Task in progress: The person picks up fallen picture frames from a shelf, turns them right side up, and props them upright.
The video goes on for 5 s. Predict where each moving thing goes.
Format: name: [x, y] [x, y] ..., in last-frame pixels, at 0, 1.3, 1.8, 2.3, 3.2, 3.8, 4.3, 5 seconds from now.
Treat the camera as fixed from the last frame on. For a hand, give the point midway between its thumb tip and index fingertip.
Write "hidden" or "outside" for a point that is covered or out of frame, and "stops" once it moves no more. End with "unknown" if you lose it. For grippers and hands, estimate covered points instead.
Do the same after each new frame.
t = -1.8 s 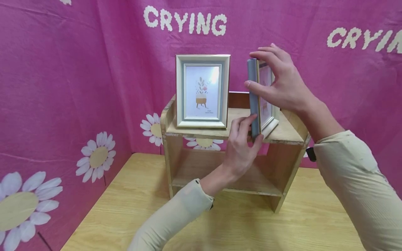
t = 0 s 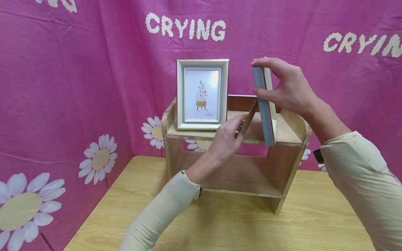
silver picture frame with plant print: [266, 103] [276, 102] [276, 102] [276, 101] [272, 104] stops
left hand: [248, 123] [249, 124] [249, 123] [248, 122] [245, 119] [244, 118] [245, 117] [267, 121]
right hand: [254, 80] [269, 82] [271, 78] [268, 78] [257, 76] [254, 75] [253, 74] [255, 68]

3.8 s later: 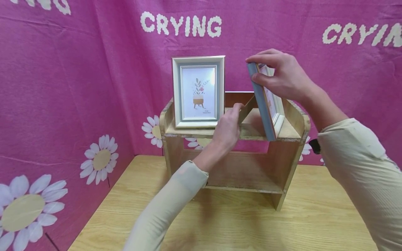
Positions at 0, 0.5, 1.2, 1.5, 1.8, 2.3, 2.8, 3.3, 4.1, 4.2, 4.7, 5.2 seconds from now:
silver picture frame with plant print: [268, 100] [269, 99] [269, 98] [268, 97] [267, 97] [265, 96] [265, 95] stops
left hand: [241, 115] [242, 114] [264, 117] [265, 115] [263, 115] [256, 113] [252, 112] [248, 112] [243, 110] [243, 110] [240, 108] [239, 107]
right hand: [250, 71] [249, 70] [250, 63] [250, 64] [249, 64] [248, 63] [252, 61] [252, 61] [255, 59] [257, 59] [267, 58] [275, 58]

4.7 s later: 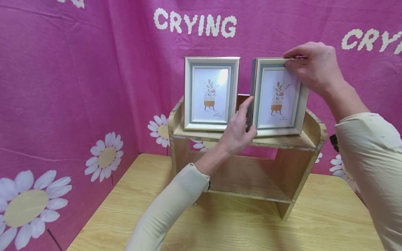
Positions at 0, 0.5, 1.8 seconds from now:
right hand: [285, 61] [293, 62] [302, 64]

